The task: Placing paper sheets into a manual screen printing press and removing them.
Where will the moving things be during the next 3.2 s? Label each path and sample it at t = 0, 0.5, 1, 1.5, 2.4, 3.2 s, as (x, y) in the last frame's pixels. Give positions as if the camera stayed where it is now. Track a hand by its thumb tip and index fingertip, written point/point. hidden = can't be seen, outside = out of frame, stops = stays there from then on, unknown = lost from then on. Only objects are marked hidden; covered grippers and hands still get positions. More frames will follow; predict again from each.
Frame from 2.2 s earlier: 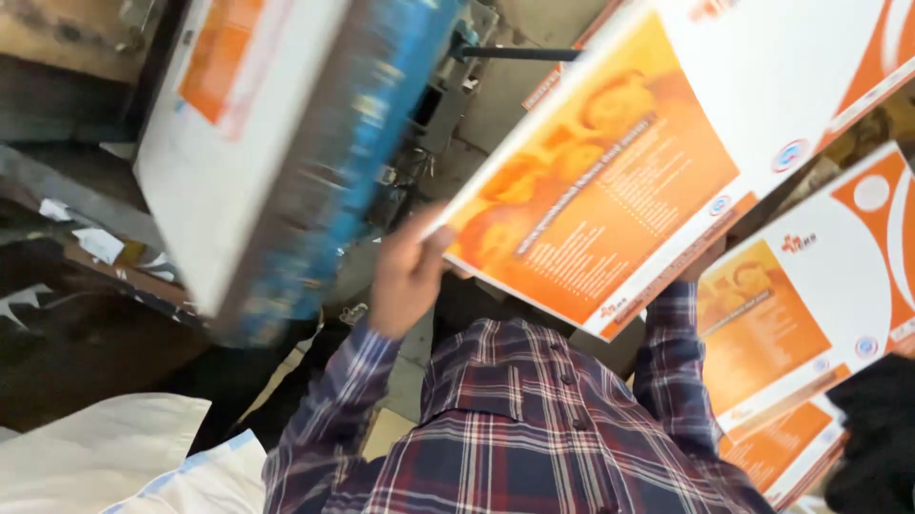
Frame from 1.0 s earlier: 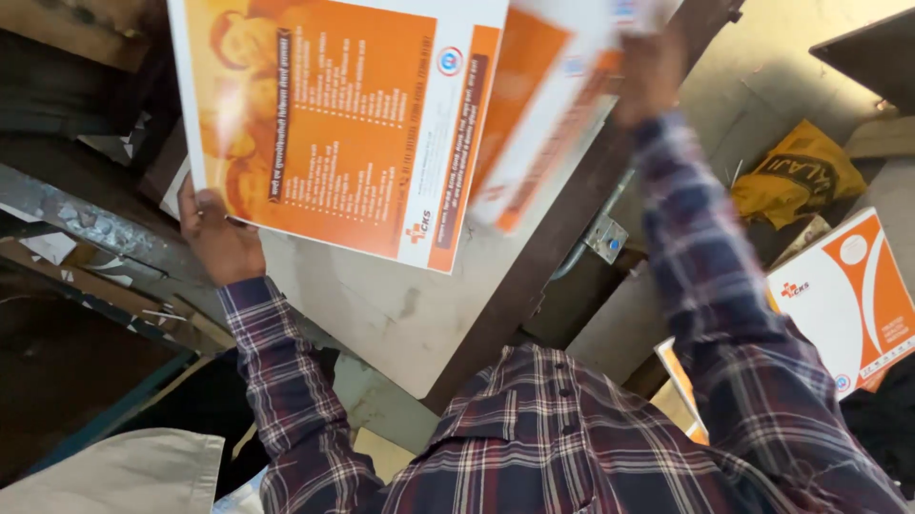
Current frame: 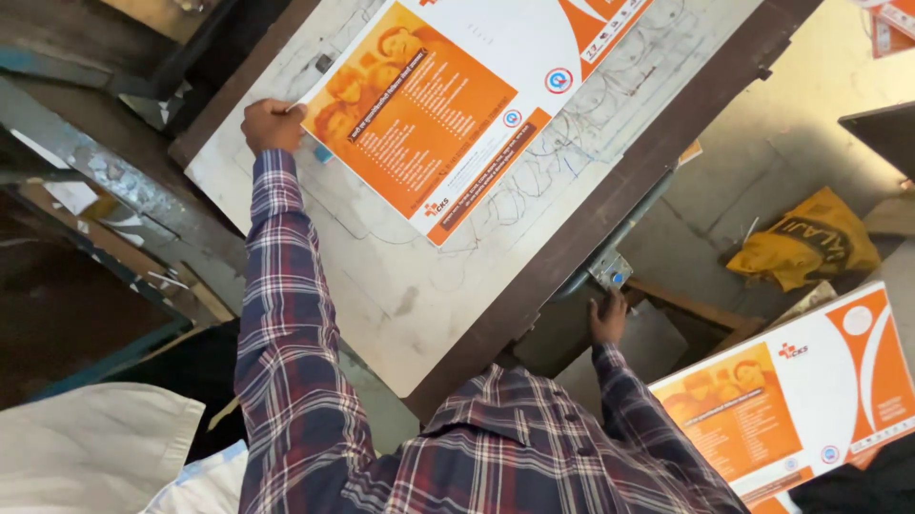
metal press lever with switch box: (609, 268) (602, 272) (567, 232) (571, 240) (586, 280) (586, 280)
left hand: (305, 106)/(296, 109) (395, 201)/(376, 166) (443, 252)/(445, 213) (456, 292)/(451, 241) (428, 341)/(441, 302) (592, 404)/(590, 366)
right hand: (591, 299)/(611, 283) (565, 308)/(585, 287) (517, 269)/(530, 249) (534, 283)/(549, 258) (498, 300)/(499, 282) (548, 448)/(571, 450)

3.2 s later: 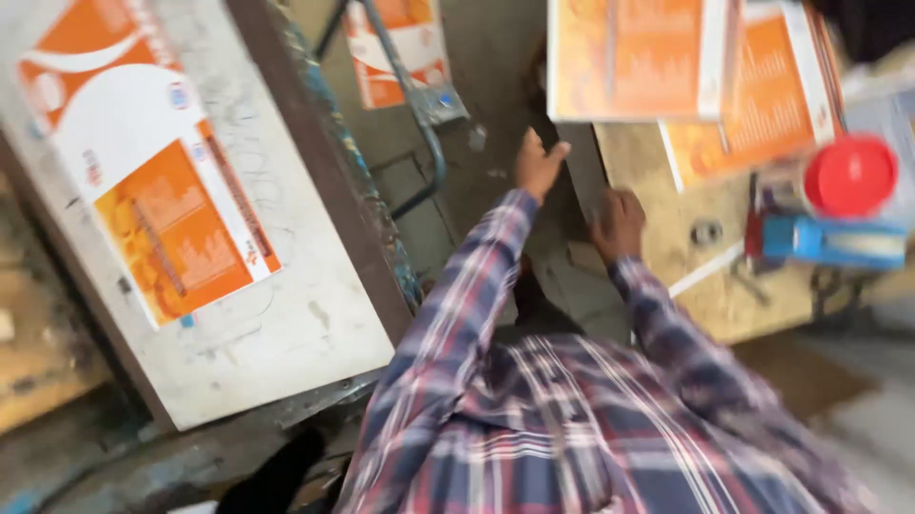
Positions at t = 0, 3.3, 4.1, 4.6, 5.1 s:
orange and white printed sheet: hidden hidden hidden (549, 118) (510, 124)
stack of printed sheets: (643, 57) outside (577, 60) (610, 100) (610, 100)
metal press lever with switch box: (437, 103) (437, 103) (437, 103) (437, 103) (410, 107)
left hand: (568, 145)/(533, 127) outside (516, 178)/(525, 188) (456, 204)/(454, 197) (416, 353)/(439, 320)
right hand: (591, 215)/(604, 191) (582, 134)/(604, 102) (635, 160)/(679, 141) (511, 198)/(536, 175) (415, 138)/(418, 100)

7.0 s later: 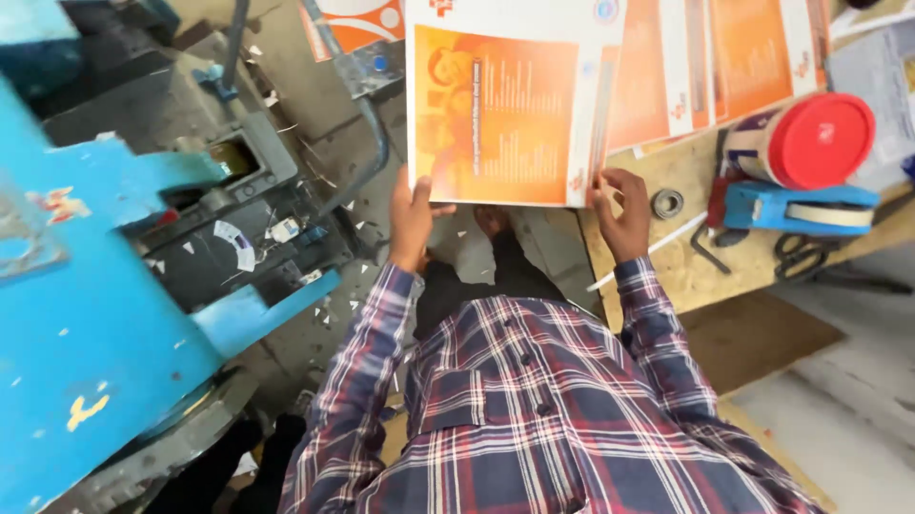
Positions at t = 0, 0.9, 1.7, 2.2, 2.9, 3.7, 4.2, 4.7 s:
orange and white printed sheet: (512, 71) (187, 195) (8, 291) (102, 214) (56, 225) stops
orange and white printed sheet: hidden hidden hidden hidden hidden (658, 103) (632, 79) (533, 53)
metal press lever with switch box: (372, 67) (372, 67) (372, 67) (372, 67) (377, 55) (412, 82) stops
left hand: (427, 176)/(432, 160) (215, 356)/(192, 326) (29, 389)/(16, 381) (72, 309)/(68, 310) (122, 422)/(106, 413) (487, 249)/(496, 239) (583, 164)/(589, 155) (432, 216)/(430, 192)
right hand: (593, 191)/(603, 173) (426, 186)/(433, 130) (379, 209)/(370, 185) (411, 170)/(407, 154) (387, 92)/(390, 39) (559, 154)/(585, 140) (573, 139)/(584, 125) (617, 202)/(624, 183)

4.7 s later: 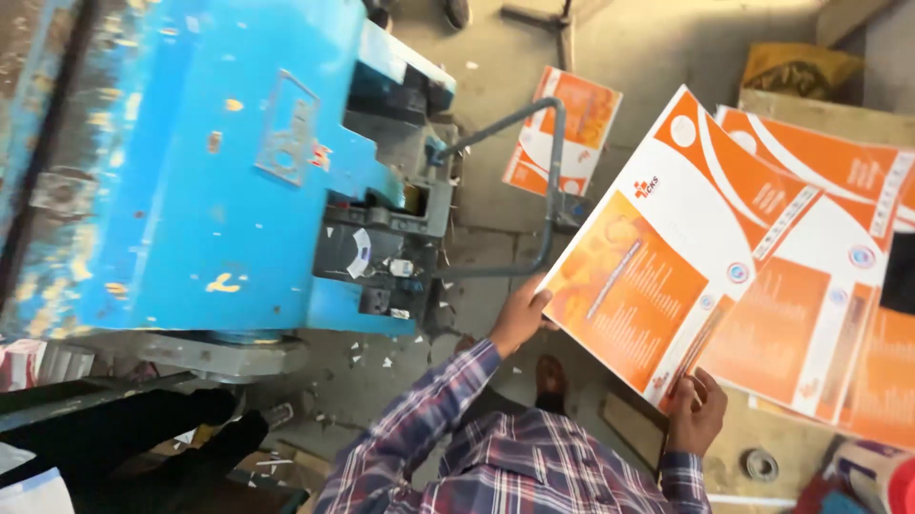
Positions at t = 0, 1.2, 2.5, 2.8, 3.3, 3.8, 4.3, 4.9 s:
orange and white printed sheet: (679, 243) (517, 144) (359, 135) (332, 170) stops
orange and white printed sheet: hidden hidden hidden hidden hidden (739, 336) (744, 302) (603, 225)
metal press lever with switch box: (569, 211) hidden (561, 190) (562, 199) (563, 215) stops
left hand: (548, 294)/(555, 279) (284, 273)/(293, 249) (261, 208)/(257, 210) (248, 243)/(226, 233) (476, 366)/(490, 361) (560, 325)/(565, 322) (646, 324)/(652, 327) (484, 284)/(489, 260)
right hand: (683, 381)/(695, 372) (559, 344)/(560, 329) (552, 231)/(561, 213) (560, 223)/(583, 194) (634, 287)/(650, 278) (654, 327)/(666, 331) (691, 354)/(701, 351) (641, 353)/(645, 338)

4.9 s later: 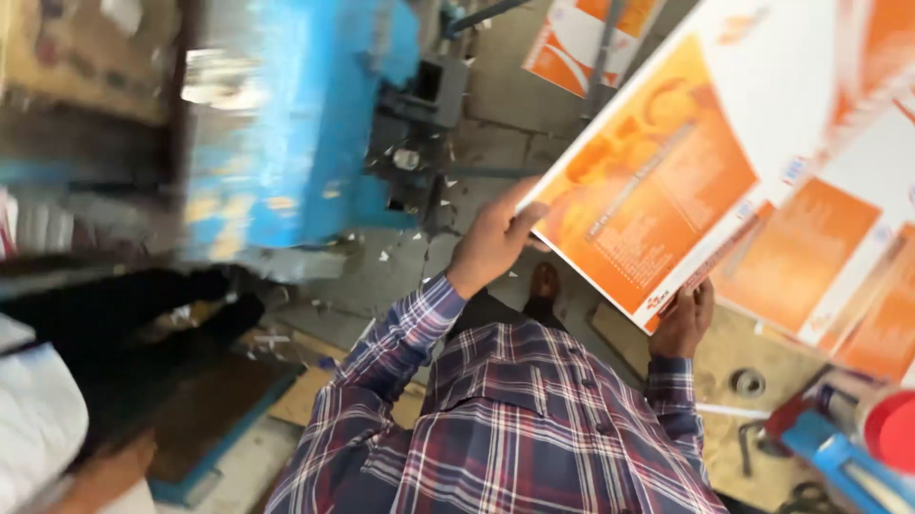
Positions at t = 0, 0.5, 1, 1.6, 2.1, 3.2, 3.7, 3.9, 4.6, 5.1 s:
orange and white printed sheet: (701, 143) (516, 79) (433, 65) (480, 51) (350, 45) outside stops
orange and white printed sheet: hidden hidden hidden hidden hidden (812, 232) (796, 288) (780, 272) (705, 201) (490, 102)
left hand: (540, 205)/(546, 177) (360, 190)/(364, 160) (317, 176)/(321, 149) (350, 185)/(347, 154) (249, 98)/(240, 92) (493, 294)/(509, 284) (615, 281)/(619, 281) (633, 279)/(638, 278) (552, 230)/(562, 211) (332, 233)/(338, 202)
right hand: (688, 287)/(694, 271) (605, 218)/(640, 183) (556, 198)/(582, 157) (566, 218)/(594, 183) (529, 107)/(543, 75) (664, 236)/(690, 232) (672, 279)/(694, 280) (663, 276)/(679, 280) (690, 330)/(719, 322) (574, 244)/(616, 203)

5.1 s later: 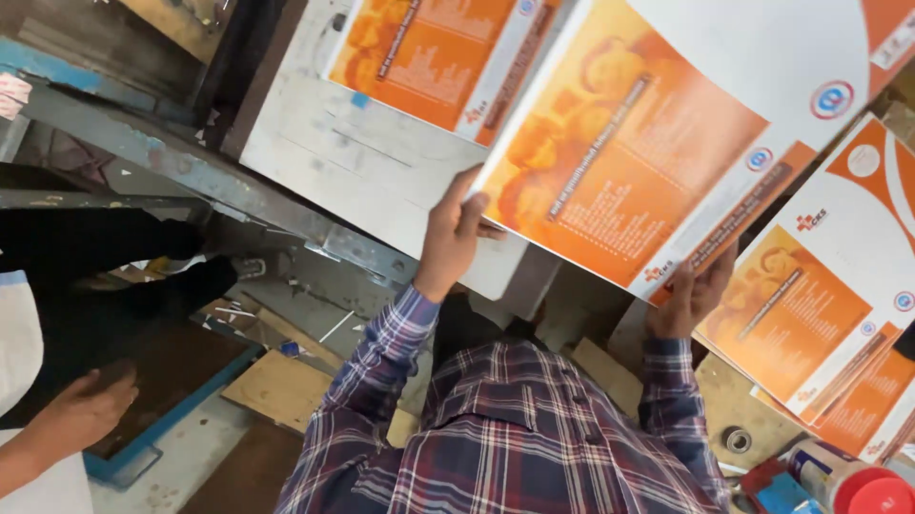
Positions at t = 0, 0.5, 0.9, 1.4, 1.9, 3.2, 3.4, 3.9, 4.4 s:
orange and white printed sheet: (686, 114) (479, 23) (423, 0) outside outside outside outside outside hidden
orange and white printed sheet: hidden hidden hidden hidden (784, 336) (751, 226) (771, 201) (504, 38) (397, 5)
metal press lever with switch box: (658, 159) (658, 159) (656, 153) (644, 183) (654, 159) (654, 159) (654, 159) (643, 146) (633, 133)
left hand: (486, 195)/(494, 167) (333, 14)/outside (296, 45)/(289, 44) (342, 123)/(368, 109) (578, 300)/(583, 303) (618, 239)/(629, 216) (570, 254)/(586, 221) (306, 31)/(309, 4) (266, 26)/(259, 29)
right hand: (686, 263)/(734, 236) (627, 140)/(652, 110) (626, 167)/(653, 151) (648, 192)/(668, 171) (673, 312)/(701, 324) (683, 343)/(691, 329) (679, 310)/(703, 290) (612, 211)/(616, 193) (595, 156)/(620, 139)

